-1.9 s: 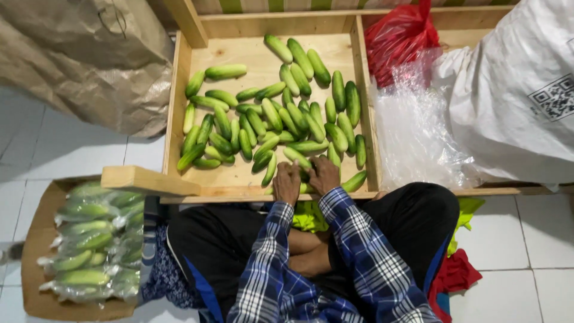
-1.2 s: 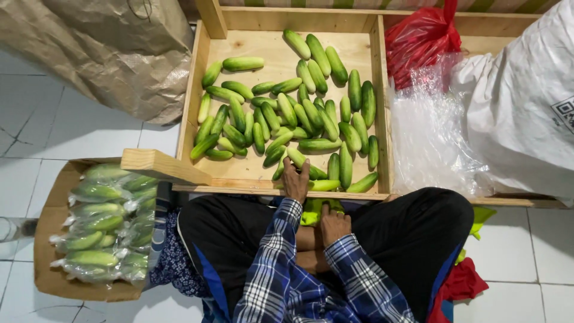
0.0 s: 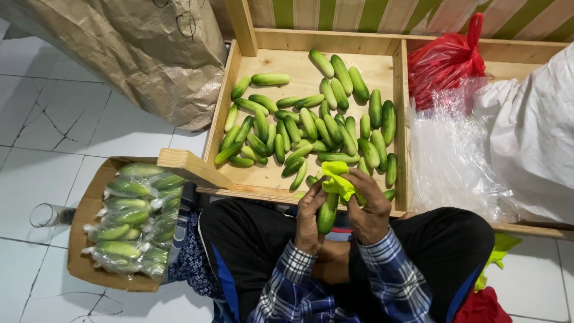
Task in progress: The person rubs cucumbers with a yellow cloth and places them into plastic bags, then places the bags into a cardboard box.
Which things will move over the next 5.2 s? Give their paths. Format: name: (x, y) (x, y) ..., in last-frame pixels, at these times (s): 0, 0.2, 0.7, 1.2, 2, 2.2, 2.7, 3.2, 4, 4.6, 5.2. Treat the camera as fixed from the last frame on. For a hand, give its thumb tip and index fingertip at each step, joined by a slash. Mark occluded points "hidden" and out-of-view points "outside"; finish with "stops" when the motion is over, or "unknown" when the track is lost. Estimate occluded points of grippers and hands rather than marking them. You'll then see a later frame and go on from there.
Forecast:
pale green cucumber: (328, 210) (318, 195) (319, 196) (323, 195) (324, 213) (326, 213) (328, 214) (331, 215) (324, 204) (318, 202) (325, 199)
yellow cloth: (338, 182) (307, 222) (309, 224) (314, 217) (331, 198) (334, 188) (342, 186) (352, 187) (356, 187) (338, 228) (380, 208)
left hand: (324, 190)/(326, 178) (309, 188)/(319, 172) (313, 188)/(319, 176) (310, 188)/(318, 179) (315, 197)/(325, 184) (316, 190)/(325, 184) (321, 192)/(323, 184) (324, 187)/(336, 184) (317, 193)/(326, 187) (311, 189)/(322, 188) (318, 184)/(327, 186)
right hand: (352, 197)/(344, 178) (325, 236)/(317, 226) (326, 239)/(316, 228) (330, 225)/(322, 219) (352, 216)/(342, 202) (353, 211)/(343, 187) (355, 205)/(348, 184) (355, 202)/(343, 187) (355, 202)/(351, 184) (333, 225)/(331, 216) (397, 175)/(397, 170)

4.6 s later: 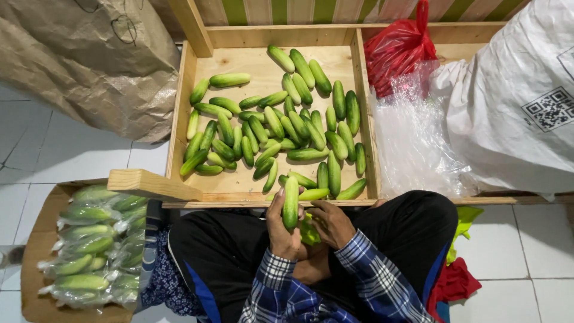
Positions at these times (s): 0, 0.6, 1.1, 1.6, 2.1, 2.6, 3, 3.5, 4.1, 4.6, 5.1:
pale green cucumber: (291, 202) (297, 197) (344, 169) (361, 160) (371, 129) (372, 123) (370, 130) (325, 140) (276, 163) (280, 175) (308, 179)
small clear plastic bag: hidden hidden hidden (386, 159) (382, 169) (391, 152) (387, 152) (353, 158) (311, 170) (304, 158) (308, 162)
left hand: (282, 190)/(293, 187) (289, 184)/(298, 184) (339, 154)/(346, 156) (367, 139)/(359, 145) (389, 123)/(377, 123) (387, 119)/(380, 116) (385, 129)/(378, 125) (341, 141)/(334, 134) (297, 161)/(292, 158) (300, 168)/(287, 163) (319, 198)/(298, 164)
right hand: (311, 221)/(307, 212) (367, 164)/(366, 158) (389, 148)/(396, 145) (385, 149)/(386, 151) (387, 146)/(382, 138) (396, 134)/(411, 113) (395, 135)/(395, 128) (368, 144)/(368, 146) (319, 162)/(320, 164) (302, 179)/(314, 161) (314, 174)/(314, 167)

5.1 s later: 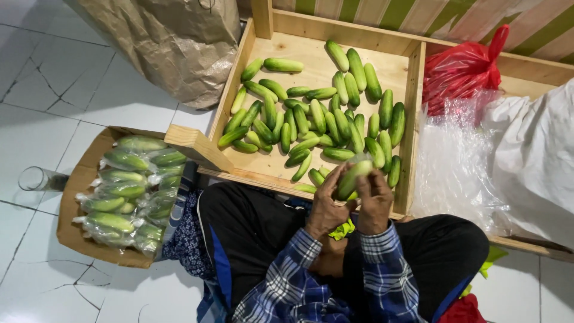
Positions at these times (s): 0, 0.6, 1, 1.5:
pale green cucumber: (352, 179) (364, 189) stops
small clear plastic bag: (357, 162) (349, 165) (351, 170) (345, 177)
left hand: (358, 200)/(347, 162) (336, 179)/(335, 174) (347, 189)/(346, 186) (329, 186)/(331, 185)
right hand: (360, 176)/(361, 169) (354, 187)/(358, 176) (355, 185)/(366, 179) (356, 191)/(366, 180)

